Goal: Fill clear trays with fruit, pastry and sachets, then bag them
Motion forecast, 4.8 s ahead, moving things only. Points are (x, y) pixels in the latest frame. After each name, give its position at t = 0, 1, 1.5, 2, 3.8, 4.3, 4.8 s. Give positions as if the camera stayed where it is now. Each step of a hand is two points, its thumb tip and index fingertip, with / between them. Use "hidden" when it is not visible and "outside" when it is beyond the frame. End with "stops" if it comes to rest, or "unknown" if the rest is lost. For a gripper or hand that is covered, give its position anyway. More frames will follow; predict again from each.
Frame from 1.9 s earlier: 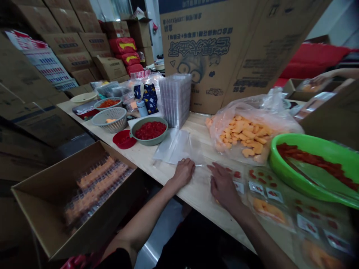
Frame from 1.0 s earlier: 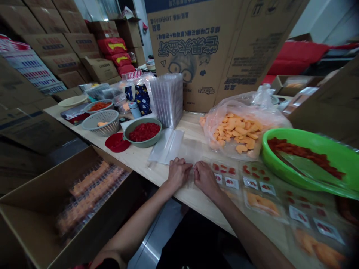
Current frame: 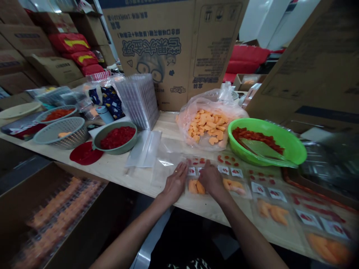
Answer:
filled clear snack tray: (197, 176) (196, 206) (198, 192) (197, 198) hidden (194, 184) (192, 184)
clear plastic bag: (168, 162) (177, 158) (176, 157) (178, 159) (164, 152) (173, 158) (172, 159)
left hand: (179, 178)/(189, 166) (171, 170)/(178, 160) (167, 172)/(177, 159) (173, 177)/(182, 162) (165, 175)/(174, 164) (164, 171)/(172, 162) (171, 175)/(177, 165)
right hand: (206, 172)/(207, 164) (196, 184)/(189, 178) (201, 176)/(197, 173) (198, 178)/(194, 166) unknown

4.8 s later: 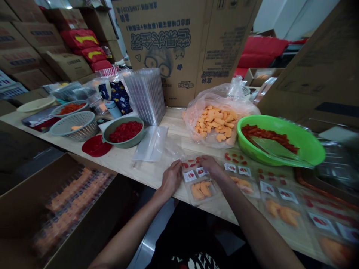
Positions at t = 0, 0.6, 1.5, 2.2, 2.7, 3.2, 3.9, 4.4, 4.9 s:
filled clear snack tray: (197, 180) (205, 191) (199, 183) (189, 164) (194, 165) (198, 162) (182, 162) (178, 156) (174, 150)
clear plastic bag: (178, 155) (183, 154) (193, 164) (188, 157) (194, 160) (197, 157) (182, 157) (181, 154) (179, 150)
clear plastic bag: hidden hidden hidden hidden hidden hidden (136, 126) (177, 151) (186, 162)
left hand: (177, 170)/(183, 160) (177, 167)/(187, 155) (192, 196)/(196, 171) (194, 187)/(188, 168) (190, 188)/(192, 183) (194, 188)/(200, 175) (140, 143)/(127, 138) (169, 148)/(166, 148) (184, 168)/(172, 153)

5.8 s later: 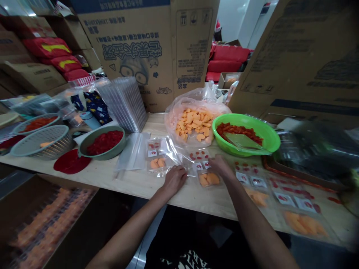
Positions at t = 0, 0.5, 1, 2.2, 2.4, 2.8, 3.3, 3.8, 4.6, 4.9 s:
filled clear snack tray: (205, 167) (212, 170) (213, 205) (207, 201) (211, 201) (203, 218) (219, 218) (234, 231) (209, 193) (206, 194)
clear plastic bag: (179, 158) (179, 164) hidden (183, 163) (183, 162) (180, 161) (183, 142) (215, 161) (203, 164) (200, 161)
left hand: (186, 175)/(185, 178) (180, 185)/(181, 185) unknown
right hand: (209, 160)/(211, 163) (214, 162)/(215, 161) (216, 187)/(207, 174) (207, 186)/(197, 176) (211, 187)/(201, 171) (200, 198)/(192, 195) (217, 196)/(206, 187) (230, 208)/(220, 204) (215, 181)/(216, 172) (208, 180)/(204, 175)

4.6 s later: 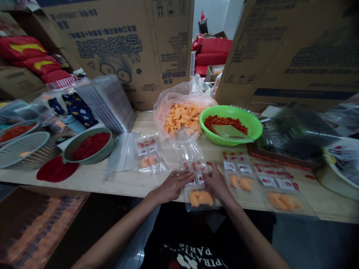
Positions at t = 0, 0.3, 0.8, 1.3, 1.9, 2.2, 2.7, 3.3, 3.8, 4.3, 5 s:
filled clear snack tray: (198, 185) (196, 185) (199, 172) (202, 170) (204, 166) (177, 159) (143, 151) (148, 150) stops
filled clear snack tray: (238, 171) (238, 171) (238, 171) (238, 171) (238, 171) (238, 171) (238, 171) (236, 170) (219, 165) (215, 164) (220, 168)
clear plastic bag: (191, 157) (188, 155) (198, 163) (203, 161) (205, 161) (180, 159) (147, 155) stops
clear plastic bag: hidden hidden hidden hidden hidden (169, 168) (184, 165) (203, 168) (201, 165) (198, 176) (198, 176)
left hand: (179, 187)/(195, 176) (201, 219)/(194, 172) (199, 195)/(200, 182) (204, 209)/(200, 176) (203, 187)/(208, 177) (178, 176)/(191, 167) (141, 159)/(147, 153) (199, 198)/(198, 184) (211, 191)/(206, 172) (209, 153)/(207, 147) (214, 166)/(215, 162)
right hand: (204, 173)/(206, 164) (197, 172)/(194, 168) (208, 187)/(200, 185) (208, 183)/(201, 184) (203, 191)/(196, 195) (214, 165)/(222, 153) (183, 179)/(185, 166) (245, 175)/(249, 172) (224, 166)/(233, 158) (226, 162)/(226, 158) (223, 163)/(221, 163)

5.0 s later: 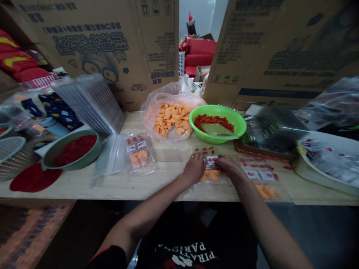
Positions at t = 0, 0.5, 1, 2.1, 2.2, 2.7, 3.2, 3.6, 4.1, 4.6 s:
filled clear snack tray: (209, 164) (232, 180) (216, 218) (220, 231) (219, 227) (219, 219) (222, 211) (222, 229) (216, 215) (203, 193)
clear plastic bag: (184, 170) (189, 174) (192, 167) (203, 168) (203, 167) (198, 162) (197, 160) (194, 162) stops
left hand: (204, 163)/(205, 159) (181, 205)/(186, 200) (190, 179)/(189, 182) (192, 177)/(198, 176) (191, 177)/(197, 176) (190, 184)/(202, 177) (190, 190)/(203, 180) (184, 180)/(197, 169) (184, 188)/(198, 178) (183, 193)/(198, 179)
right hand: (212, 160)/(210, 160) (233, 173)/(234, 170) (214, 196)/(203, 177) (216, 210)/(203, 188) (216, 208)/(205, 187) (218, 199)/(211, 182) (220, 191)/(217, 182) (222, 205)/(213, 196) (217, 194)/(213, 190) (209, 179)/(210, 175)

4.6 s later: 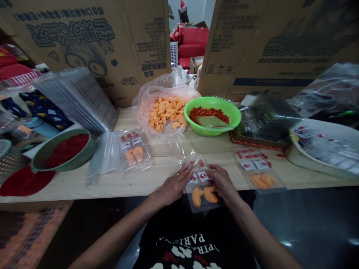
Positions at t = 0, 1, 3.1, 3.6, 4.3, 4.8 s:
filled clear snack tray: (200, 185) (192, 159) (132, 146) stops
clear plastic bag: (191, 157) (191, 154) (134, 151) stops
clear plastic bag: hidden hidden (92, 155) (107, 151) (169, 138) (181, 148)
left hand: (180, 186)/(194, 171) (189, 181)/(191, 175) (107, 161)/(112, 152) (103, 157)/(101, 159) (161, 151)/(167, 145) (184, 167)/(186, 168)
right hand: (205, 171)/(206, 167) (198, 187)/(188, 187) unknown

